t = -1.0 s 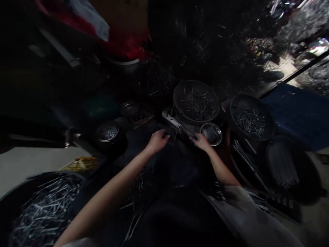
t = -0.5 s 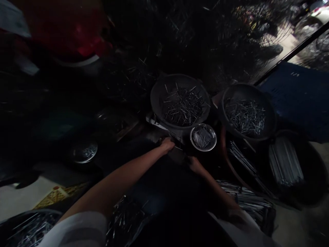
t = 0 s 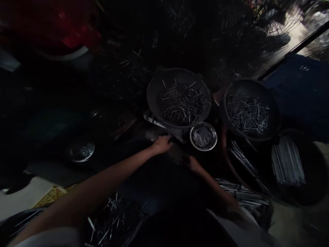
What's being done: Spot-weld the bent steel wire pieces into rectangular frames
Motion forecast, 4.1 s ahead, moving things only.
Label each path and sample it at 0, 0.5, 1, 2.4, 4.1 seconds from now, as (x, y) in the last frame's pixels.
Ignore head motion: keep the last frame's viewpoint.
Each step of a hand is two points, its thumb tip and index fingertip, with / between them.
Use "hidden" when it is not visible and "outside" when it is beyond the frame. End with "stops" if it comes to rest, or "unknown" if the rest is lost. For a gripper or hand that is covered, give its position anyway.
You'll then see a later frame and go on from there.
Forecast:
bunch of short straight wires: (158, 167) (146, 174) (125, 185) outside outside
left hand: (170, 144)/(169, 140) outside (86, 244)/(95, 227) outside unknown
right hand: (180, 161)/(180, 162) (142, 180)/(145, 173) (115, 197)/(129, 184) outside outside

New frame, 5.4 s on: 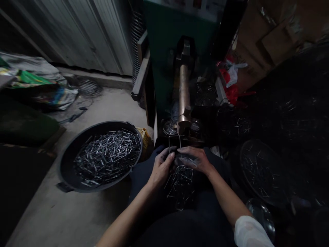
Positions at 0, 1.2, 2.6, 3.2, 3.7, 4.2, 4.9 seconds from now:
bent steel wire piece: (175, 143) (173, 125) hidden hidden hidden hidden hidden
bunch of short straight wires: (187, 161) (189, 135) (200, 161) (201, 160) (199, 159) (201, 156) (195, 156)
left hand: (175, 153)/(176, 149) (175, 129)/(176, 126) (174, 170)/(174, 168) (178, 175)/(177, 175) (176, 176)/(175, 175) (178, 176)/(178, 174) (173, 159)/(167, 156)
right hand: (181, 162)/(178, 152) (183, 134)/(183, 135) (195, 161)/(193, 160) (196, 160)/(194, 158) (195, 159)/(194, 155) (197, 157)/(195, 155) (195, 161)/(194, 158)

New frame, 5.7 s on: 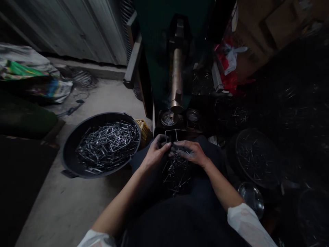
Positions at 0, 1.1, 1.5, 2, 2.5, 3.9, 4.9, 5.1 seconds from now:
bent steel wire piece: (171, 137) (171, 134) (170, 131) (169, 130) (168, 117) hidden hidden hidden
bunch of short straight wires: (182, 152) (183, 148) (182, 145) (181, 142) (185, 125) (202, 140) (200, 140) (200, 140)
left hand: (173, 143)/(168, 140) (173, 140)/(169, 137) (170, 137)/(168, 135) (170, 134)/(167, 132) (169, 118)/(165, 117) unknown
right hand: (178, 153)/(174, 145) (178, 151)/(174, 142) (177, 148)/(173, 139) (176, 145)/(172, 136) (177, 125)/(180, 127) (197, 141)/(199, 139) stops

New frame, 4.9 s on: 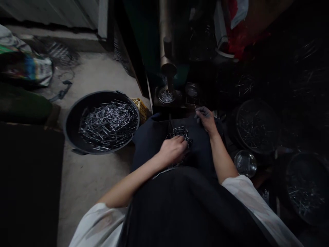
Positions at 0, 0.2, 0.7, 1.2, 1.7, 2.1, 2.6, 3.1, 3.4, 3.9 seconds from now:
bent steel wire piece: hidden hidden (163, 120) (168, 113) (167, 108) (167, 106) (167, 105) (164, 102) (163, 102) (160, 86)
bunch of short straight wires: (199, 112) (198, 112) (195, 113) (178, 122) (179, 120) (178, 119) (178, 118) (176, 115) (176, 114) hidden
left hand: (183, 149)/(182, 150) (184, 151)/(184, 155) (159, 125)/(157, 131) (168, 121)/(166, 121) (168, 118)/(166, 113) (168, 116)/(166, 111) (167, 113)/(166, 110) (164, 111)/(164, 108) (164, 109)/(163, 107) (161, 90)/(159, 90)
right hand: (196, 111)/(196, 112) (195, 112)/(196, 112) (190, 118)/(190, 115) (173, 127)/(168, 119) (173, 126)/(168, 116) (174, 123)/(169, 114) (173, 122)/(168, 112) (172, 119)/(166, 110) (171, 117)/(166, 109) (172, 96)/(175, 99)

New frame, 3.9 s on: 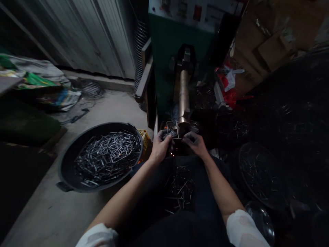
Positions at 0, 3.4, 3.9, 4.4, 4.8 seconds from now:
bent steel wire piece: hidden hidden hidden (179, 176) (180, 163)
bunch of short straight wires: hidden hidden (219, 176) (192, 164) (196, 151)
left hand: (174, 134)/(171, 132) (171, 171)/(168, 173) (168, 199)/(167, 194) (181, 176)/(178, 180) (180, 173)/(177, 174)

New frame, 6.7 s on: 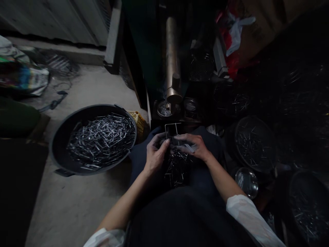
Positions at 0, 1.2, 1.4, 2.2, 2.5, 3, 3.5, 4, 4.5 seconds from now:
bent steel wire piece: (171, 131) (166, 126) (166, 124) (165, 123) (166, 122) (163, 106) (162, 103) (93, 138) hidden
bunch of short straight wires: (189, 147) (184, 142) (185, 140) (183, 138) (184, 136) (186, 115) (186, 115) (207, 135) (205, 135)
left hand: (170, 140)/(168, 134) (165, 135)/(164, 130) (164, 133)/(164, 128) (164, 130)/(163, 126) (164, 129)/(164, 125) (163, 108)/(161, 107) (162, 106)/(160, 105) (108, 130)/(99, 129) (172, 151)/(173, 150)
right hand: (178, 149)/(175, 139) (174, 145)/(170, 135) (173, 143)/(170, 133) (173, 141)/(170, 131) (172, 139)/(170, 130) (176, 115)/(176, 116) (175, 113)/(176, 114) (199, 138)/(199, 135) (197, 137)/(202, 136)

